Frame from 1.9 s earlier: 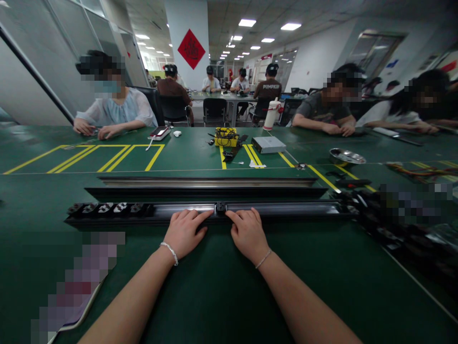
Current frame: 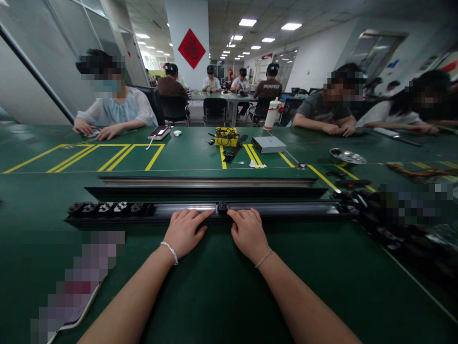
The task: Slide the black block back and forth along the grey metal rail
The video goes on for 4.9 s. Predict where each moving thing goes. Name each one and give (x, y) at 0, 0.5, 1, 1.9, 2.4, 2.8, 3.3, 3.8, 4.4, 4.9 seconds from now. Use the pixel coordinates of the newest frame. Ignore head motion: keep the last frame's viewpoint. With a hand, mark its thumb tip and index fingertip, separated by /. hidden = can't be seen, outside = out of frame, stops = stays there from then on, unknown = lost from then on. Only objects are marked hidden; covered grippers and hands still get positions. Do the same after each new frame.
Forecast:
small black block: (223, 207) (225, 207) (226, 207) (228, 207) (227, 207) (229, 207) (230, 207) stops

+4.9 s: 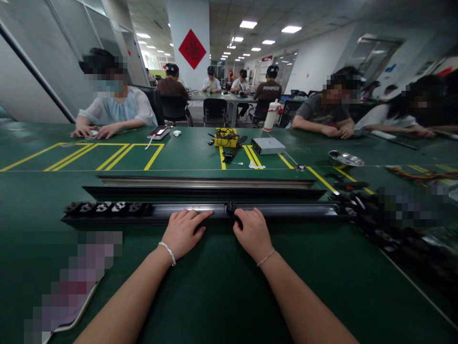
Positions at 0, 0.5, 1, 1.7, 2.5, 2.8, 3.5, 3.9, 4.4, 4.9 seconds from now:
right hand: (239, 222)/(234, 218) (237, 223)/(234, 218) (237, 221)/(235, 218) (236, 221)/(235, 218) (237, 220)/(237, 219) (237, 221)/(237, 218) (236, 221)/(238, 218) (236, 221)/(238, 217) (233, 221)/(232, 203) (225, 228)/(225, 209)

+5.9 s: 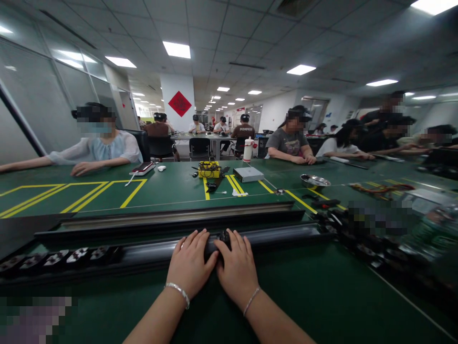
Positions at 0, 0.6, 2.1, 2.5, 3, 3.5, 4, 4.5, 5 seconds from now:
right hand: (217, 256)/(214, 243) (218, 257)/(212, 242) (215, 267)/(210, 240) (212, 268)/(210, 241) (214, 261)/(210, 241) (217, 257)/(213, 241) (219, 257)/(213, 241) (223, 254)/(217, 236) (223, 243)/(223, 232)

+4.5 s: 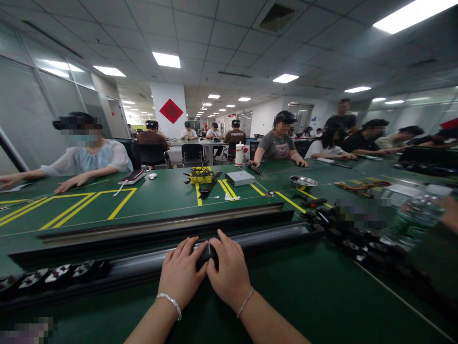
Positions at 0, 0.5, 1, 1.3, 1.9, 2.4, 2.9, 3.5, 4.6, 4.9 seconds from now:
small black block: (214, 246) (216, 244) (218, 243) (218, 243) (220, 243) (221, 242) stops
right hand: (215, 260)/(210, 242) (215, 249)/(215, 237) (218, 248)/(217, 237) (219, 249)/(218, 236) (218, 248)/(221, 237) (219, 248)/(221, 237) (220, 248)/(222, 236) (220, 249)/(222, 236) (223, 247)/(225, 236) (224, 247)/(226, 236)

